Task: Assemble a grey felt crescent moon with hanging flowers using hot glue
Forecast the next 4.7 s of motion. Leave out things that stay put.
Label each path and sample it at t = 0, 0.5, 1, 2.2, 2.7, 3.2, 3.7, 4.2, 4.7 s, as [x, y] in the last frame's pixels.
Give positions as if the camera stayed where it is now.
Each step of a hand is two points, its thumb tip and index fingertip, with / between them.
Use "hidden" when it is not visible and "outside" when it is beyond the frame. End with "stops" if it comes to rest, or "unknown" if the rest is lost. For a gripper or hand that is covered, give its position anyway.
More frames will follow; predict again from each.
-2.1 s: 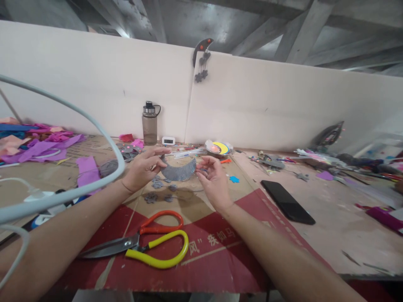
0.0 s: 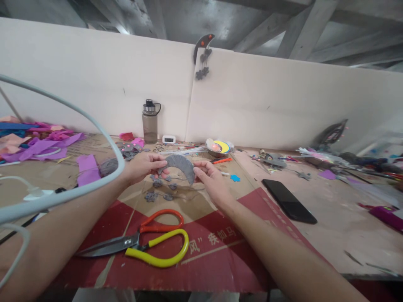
grey felt crescent moon: [183, 163] [183, 168] [180, 159] [179, 159] [179, 158] [179, 158] [178, 162] [164, 155] [168, 158]
left hand: [169, 163]/[168, 168] [171, 167]/[169, 173] [168, 161]/[165, 165] [168, 161]/[167, 166] [167, 160]/[167, 166] [168, 161]/[166, 166] [169, 163]/[167, 169] [156, 159]/[158, 162] [159, 160]/[157, 159]
right hand: [194, 169]/[195, 165] [190, 173]/[189, 169] [192, 171]/[191, 165] [192, 173]/[194, 165] [192, 174]/[193, 166] [192, 174]/[193, 167] [189, 176]/[190, 170] [192, 175]/[189, 174] [188, 182]/[183, 181]

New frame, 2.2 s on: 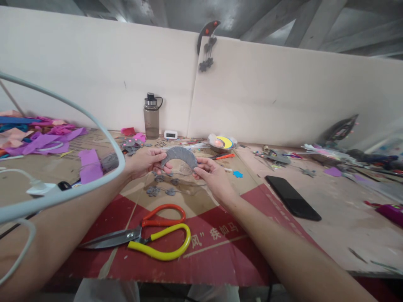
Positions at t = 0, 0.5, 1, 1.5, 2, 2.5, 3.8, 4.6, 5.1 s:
grey felt crescent moon: [181, 154] [181, 153] [181, 153] [180, 157] [166, 150] [169, 153] [167, 159] stops
left hand: [169, 156]/[168, 160] [169, 155]/[168, 161] [170, 155]/[168, 161] [170, 158]/[169, 164] [158, 154]/[159, 157] [160, 155]/[159, 154] [156, 157]/[156, 159] stops
right hand: [194, 168]/[196, 160] [194, 169]/[196, 161] [194, 169]/[195, 162] [191, 171]/[192, 165] [194, 170]/[191, 169] [190, 177]/[185, 176] [184, 184]/[179, 185] [191, 173]/[203, 186] [187, 177]/[194, 186]

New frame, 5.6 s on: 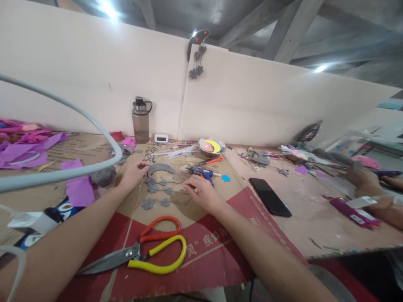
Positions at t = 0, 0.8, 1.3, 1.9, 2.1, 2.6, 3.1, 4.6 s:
grey felt crescent moon: [161, 167] [161, 167] [162, 168] [162, 162] [161, 155] [163, 155] [163, 170] [165, 163]
left hand: [149, 168]/[149, 168] [149, 168]/[149, 167] [152, 169]/[149, 168] [154, 165]/[150, 163] [152, 162]/[147, 161] [153, 162]/[148, 162] [162, 175]/[164, 172] [143, 153]/[153, 161]
right hand: [186, 185]/[185, 189] [214, 163]/[211, 162] [206, 168]/[203, 168] [200, 172]/[198, 173] [199, 173]/[197, 175] [197, 176]/[194, 177] [182, 175]/[182, 161] [174, 173]/[176, 173]

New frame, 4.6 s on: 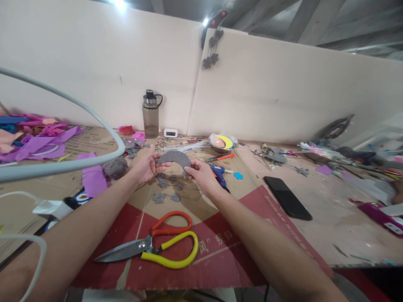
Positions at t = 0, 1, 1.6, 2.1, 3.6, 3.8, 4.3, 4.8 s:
grey felt crescent moon: [176, 157] [186, 157] [182, 151] [185, 154] [172, 162] [170, 163] [172, 163] [174, 163]
left hand: [153, 146]/[163, 155] [184, 171]/[184, 161] [169, 159]/[170, 152] [183, 166]/[185, 159] [161, 167]/[162, 162] [159, 165]/[160, 163] [160, 159]/[161, 160] [167, 164]/[167, 164]
right hand: [185, 168]/[186, 168] [182, 165]/[186, 160] [192, 161]/[197, 153] [183, 163]/[179, 160] [173, 178]/[175, 167] [175, 175]/[176, 165] [204, 157]/[201, 153] [196, 171]/[194, 171]

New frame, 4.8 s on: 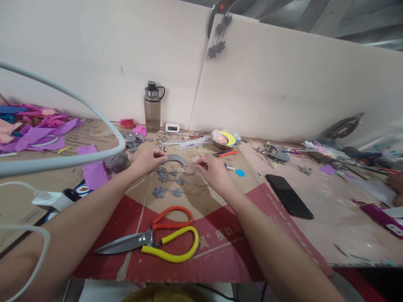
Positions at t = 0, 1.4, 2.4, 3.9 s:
grey felt flower on string: [162, 171] [162, 171] [174, 167] [167, 169]
left hand: [168, 158]/[168, 159] [165, 155]/[165, 156] [177, 161]/[181, 167] [177, 165]/[174, 168]

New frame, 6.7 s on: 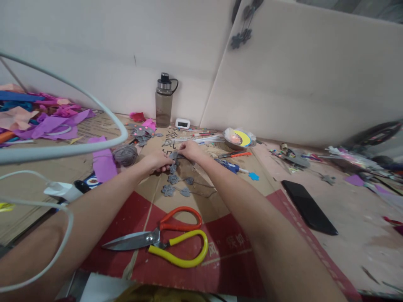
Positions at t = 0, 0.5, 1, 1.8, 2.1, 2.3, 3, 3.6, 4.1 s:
grey felt flower on string: [174, 156] [173, 157] [175, 157] [175, 160] [174, 164] [174, 164] [173, 164] [173, 165] hidden
blue hot glue gun: [229, 167] [229, 167] [229, 167] [229, 167] [229, 167] [229, 167] [226, 165] [228, 165] [217, 143]
left hand: [176, 162]/[169, 166] [172, 159]/[168, 164] [174, 167]/[173, 166] [176, 163]/[180, 163] [175, 163]/[180, 162] [175, 163]/[180, 161] [181, 162]/[173, 161] stops
right hand: [179, 153]/[180, 153] [179, 154]/[180, 154] [180, 153]/[180, 154] [181, 152]/[181, 153] [188, 146]/[186, 143] [190, 146]/[189, 141] [229, 168]/[235, 172] [232, 174]/[231, 176] [213, 156]/[213, 150]

